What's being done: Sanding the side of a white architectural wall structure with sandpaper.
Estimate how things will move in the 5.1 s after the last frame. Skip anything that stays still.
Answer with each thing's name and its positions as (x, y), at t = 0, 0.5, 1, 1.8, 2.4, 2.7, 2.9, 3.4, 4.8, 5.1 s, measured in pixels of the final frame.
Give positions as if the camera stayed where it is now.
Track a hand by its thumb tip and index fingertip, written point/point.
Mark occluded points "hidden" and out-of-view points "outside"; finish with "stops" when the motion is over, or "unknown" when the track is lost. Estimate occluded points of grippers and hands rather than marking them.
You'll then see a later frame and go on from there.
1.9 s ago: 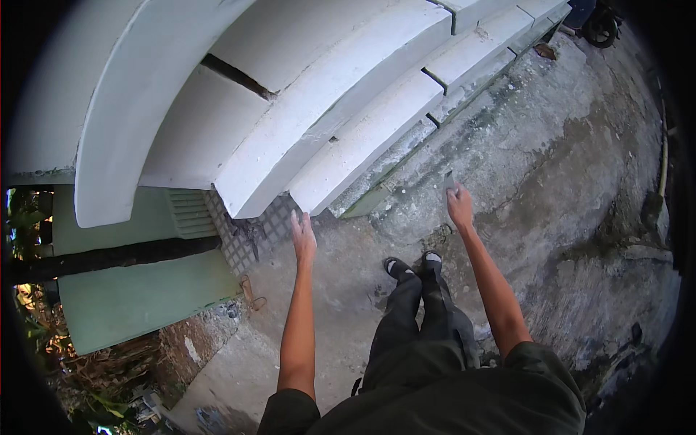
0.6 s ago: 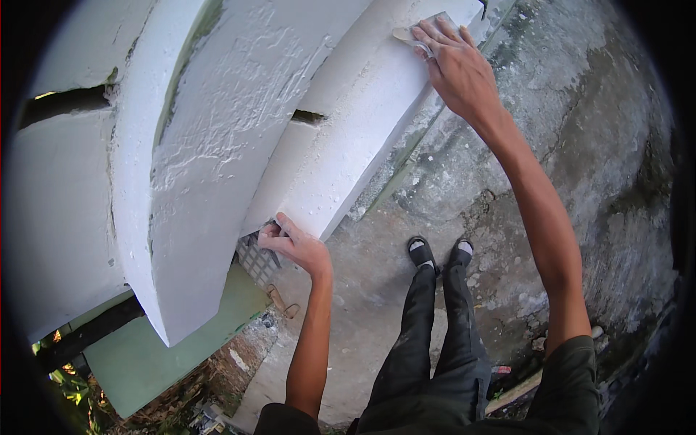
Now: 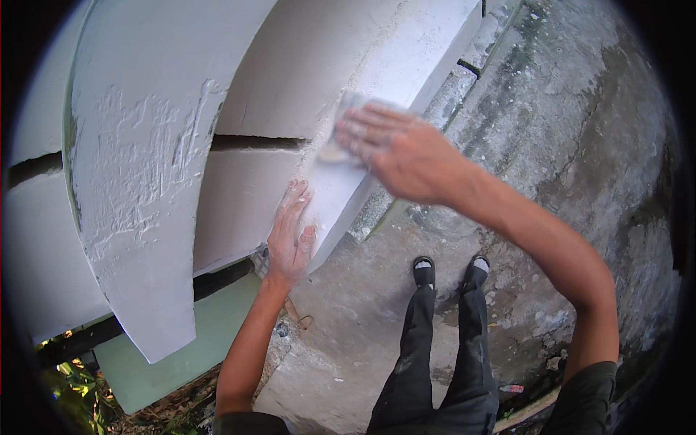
folded grey sandpaper sheet: (355, 130) (351, 49) (276, 49) outside outside outside outside outside outside (390, 6)
left hand: (312, 223)/(307, 194) (328, 231)/(311, 196) (322, 235)/(305, 202) (331, 232)/(312, 196) (333, 235)/(309, 196) stops
right hand: (361, 150)/(341, 129) (331, 66)/(349, 22) (246, 79)/(254, 20) outside (374, 7)/outside (386, 0)/outside (380, 6)/outside outside outside (402, 21)/(398, 15)

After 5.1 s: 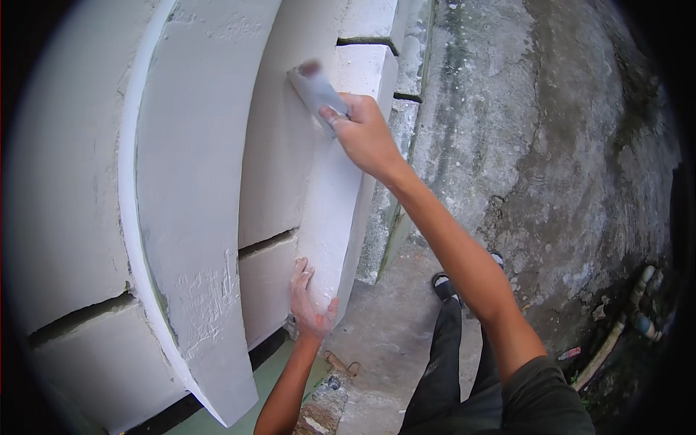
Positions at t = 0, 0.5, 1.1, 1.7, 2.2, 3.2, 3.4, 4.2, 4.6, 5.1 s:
folded grey sandpaper sheet: (315, 92) (345, 67) (330, 230) (323, 277) (321, 249) (241, 287) (282, 245) (349, 124) (366, 73) (358, 105)
left hand: (339, 296)/(308, 268) (342, 294)/(314, 268) (332, 295)/(306, 269) (317, 324)/(298, 307) (325, 337)/(297, 317) (351, 313)/(337, 299) (357, 321)/(327, 309) (346, 304)/(321, 287) (358, 302)/(328, 279) (354, 307)/(322, 284)
right hand: (329, 104)/(325, 95) (357, 82)/(341, 66) (335, 243)/(315, 227) (328, 282)/(316, 260) (336, 274)/(316, 262) (254, 307)/(250, 275) (273, 287)/(269, 250) (354, 151)/(337, 129) (376, 103)/(353, 93) (378, 127)/(353, 104)

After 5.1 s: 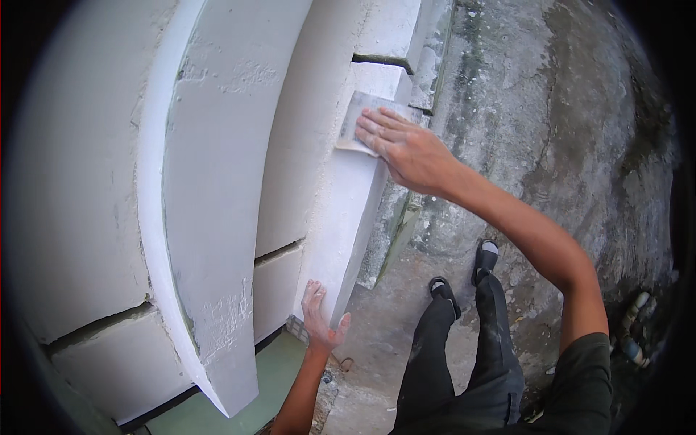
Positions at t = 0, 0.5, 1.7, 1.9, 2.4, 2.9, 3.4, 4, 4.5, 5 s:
folded grey sandpaper sheet: (370, 123) (372, 204) (287, 124) outside (282, 86) outside (287, 60) (276, 83) (340, 3) (341, 36)
left hand: (352, 312)/(323, 289) (350, 318)/(320, 294) (352, 257)/(338, 233) (363, 255)/(339, 224) (360, 263)/(331, 230) (372, 257)/(340, 223) (362, 256)/(336, 226) stops
right hand: (387, 146)/(364, 122) (371, 223)/(377, 186) (283, 152)/(287, 99) (299, 46)/outside (273, 92)/(270, 47) (282, 29)/outside (292, 89)/(276, 38) (266, 102)/(259, 44) (336, 42)/(340, 8) (342, 49)/(344, 25)

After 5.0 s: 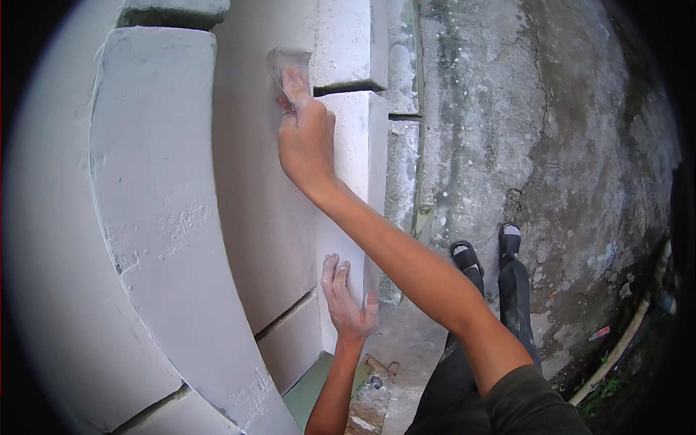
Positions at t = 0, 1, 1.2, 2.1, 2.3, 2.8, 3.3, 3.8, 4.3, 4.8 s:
folded grey sandpaper sheet: (289, 71) (289, 40) outside (293, 45) (297, 10) (295, 49) (306, 129) (303, 144) (301, 190) (285, 238)
left hand: (372, 288)/(343, 263) (373, 291)/(342, 265) (380, 290)/(349, 263) (374, 291)/(345, 265) (376, 290)/(346, 264) (376, 290)/(347, 263) (350, 293)/(337, 279) (350, 299)/(344, 284) (359, 328)/(343, 311) (351, 325)/(340, 313)
right hand: (295, 86)/(290, 57) (302, 53)/(295, 33) (308, 12)/(305, 2) (303, 70)/(293, 46) (306, 47)/(295, 17) (305, 84)/(301, 51) (315, 190)/(302, 142) (315, 177)/(296, 141) (306, 239)/(297, 187) (303, 251)/(288, 203)

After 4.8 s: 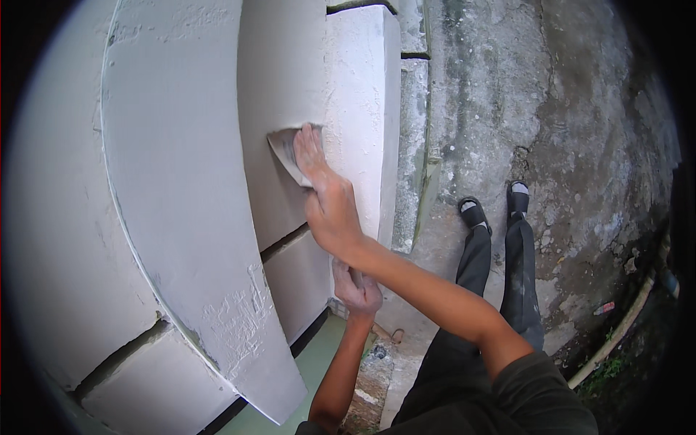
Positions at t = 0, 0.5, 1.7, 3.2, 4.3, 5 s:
folded grey sandpaper sheet: (295, 152) (311, 84) (356, 43) (303, 19) outside outside
left hand: (363, 267)/(351, 254) (370, 263)/(353, 246) (372, 262)/(356, 252) (374, 268)/(355, 252) (388, 96)/(367, 69) (383, 63)/(348, 42)
right hand: (313, 169)/(300, 112) (320, 144)/(311, 89) (377, 87)/(357, 47) (328, 40)/(315, 7) outside outside

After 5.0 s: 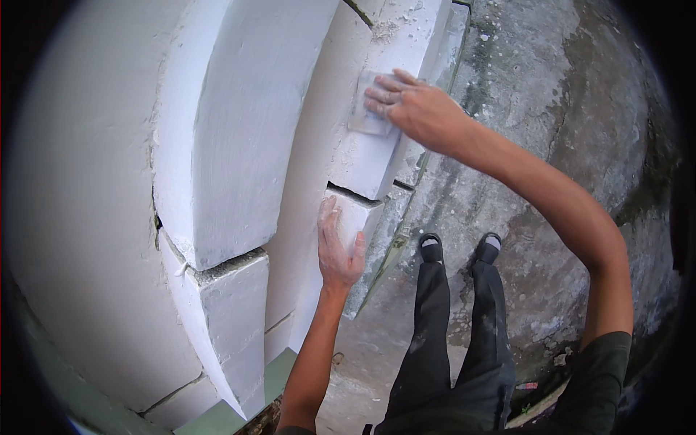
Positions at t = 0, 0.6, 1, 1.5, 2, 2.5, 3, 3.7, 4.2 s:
folded grey sandpaper sheet: (373, 103) (321, 139) (323, 103) (355, 26) (315, 58) (315, 50) (293, 93) (268, 91) (279, 70)
left hand: (356, 234)/(336, 209) (361, 239)/(336, 211) (358, 242)/(333, 214) (361, 241)/(334, 210) (354, 240)/(326, 212) (360, 244)/(329, 215) (355, 250)/(328, 220) (349, 243)/(325, 217) (355, 239)/(331, 212)
right hand: (388, 113)/(370, 95) (338, 178)/(322, 131) (335, 134)/(335, 80) (358, 72)/(357, 27) (325, 94)/(318, 38) (310, 94)/(305, 28) (288, 129)/(278, 65) (270, 115)/(275, 61) (300, 100)/(294, 53)

